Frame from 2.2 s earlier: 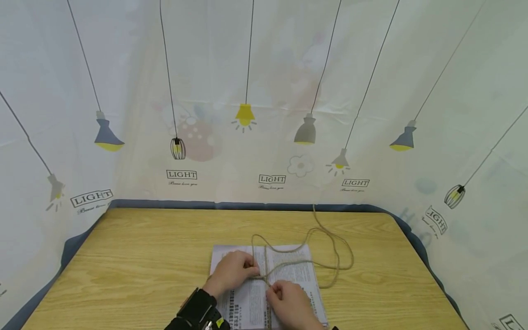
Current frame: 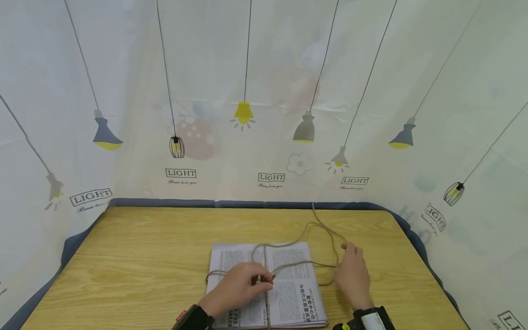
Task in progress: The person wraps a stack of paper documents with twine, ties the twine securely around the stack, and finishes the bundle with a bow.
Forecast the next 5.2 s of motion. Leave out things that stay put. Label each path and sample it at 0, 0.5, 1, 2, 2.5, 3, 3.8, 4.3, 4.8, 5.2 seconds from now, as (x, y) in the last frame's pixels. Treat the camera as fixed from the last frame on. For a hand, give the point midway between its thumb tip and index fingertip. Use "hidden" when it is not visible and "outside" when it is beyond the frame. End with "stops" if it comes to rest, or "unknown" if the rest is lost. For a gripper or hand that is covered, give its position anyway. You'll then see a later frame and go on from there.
stack of folded newspapers: (264, 282) (264, 282) (264, 282) (264, 282) (264, 282) (262, 282) (262, 274) stops
length of brown twine: (279, 268) (277, 266) (271, 261) (267, 262) (266, 263) (265, 264) (270, 265) stops
left hand: (273, 279) (265, 272) (242, 262) (221, 293) outside unknown
right hand: (336, 251) (331, 260) (331, 254) (329, 248) (309, 238) (305, 240) (309, 280) (302, 292) (312, 284) (319, 266)

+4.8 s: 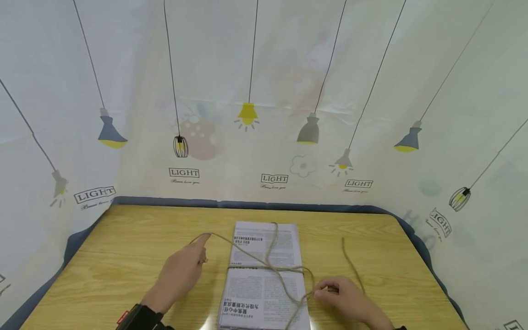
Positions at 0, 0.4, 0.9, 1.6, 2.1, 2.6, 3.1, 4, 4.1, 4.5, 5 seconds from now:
left hand: (211, 240) (185, 232) (156, 243) (189, 264) (227, 287) (223, 275) (209, 250) (197, 257) (196, 260) (195, 269) (190, 272)
right hand: (314, 287) (322, 269) (335, 253) (324, 269) (322, 279) (323, 275) (317, 256) (327, 250) (328, 249) stops

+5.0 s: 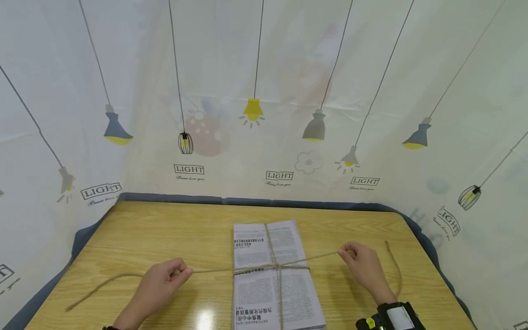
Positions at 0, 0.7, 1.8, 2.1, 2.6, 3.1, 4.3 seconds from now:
left hand: (196, 269) (197, 268) (201, 251) (195, 245) (196, 243) (192, 244) (198, 238)
right hand: (336, 246) (336, 258) (331, 251) (333, 249) (332, 239) (320, 238) (302, 223)

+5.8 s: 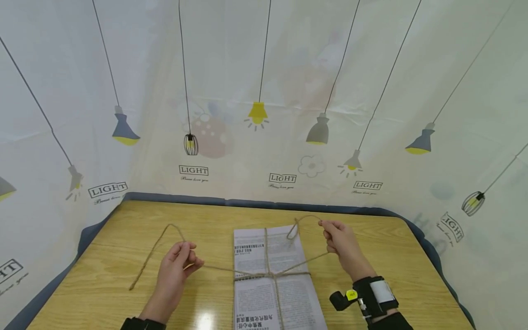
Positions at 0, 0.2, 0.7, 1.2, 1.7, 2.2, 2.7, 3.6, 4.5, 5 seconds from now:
left hand: (197, 240) (196, 241) (194, 244) (201, 243) (202, 241) (203, 236) (205, 225) (249, 218) (251, 223) (244, 232)
right hand: (318, 220) (322, 225) (327, 226) (276, 217) (264, 254) (278, 255) (294, 254) (293, 254) (295, 251) (295, 248)

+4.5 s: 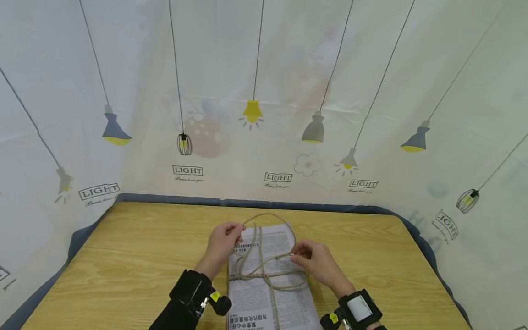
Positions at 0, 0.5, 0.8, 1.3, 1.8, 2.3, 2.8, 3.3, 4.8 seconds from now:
left hand: (246, 223) (240, 233) (239, 236) (264, 242) (272, 252) (272, 245) (271, 245) (269, 245) (254, 241)
right hand: (291, 251) (292, 249) (292, 248) (291, 246) (294, 245) (280, 255) (288, 256) (285, 263) (364, 283)

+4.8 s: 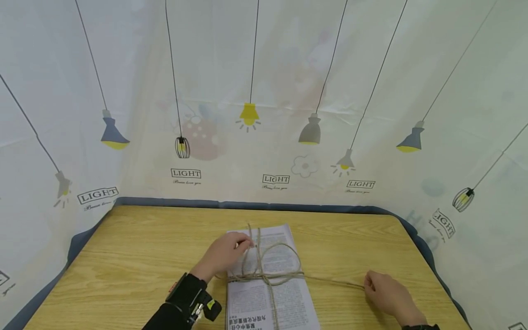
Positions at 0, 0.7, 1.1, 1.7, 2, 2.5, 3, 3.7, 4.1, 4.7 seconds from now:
length of brown twine: (265, 275) (265, 275) (263, 273) (264, 262) (263, 261) (262, 262) (259, 265) stops
left hand: (252, 242) (245, 261) (240, 261) (205, 237) (186, 229) (162, 225) (142, 228) (126, 236) (122, 249) (121, 255)
right hand: (362, 283) (309, 272) (305, 265) (329, 241) (343, 237) (351, 235) (364, 236) (382, 249) (387, 258) (385, 263)

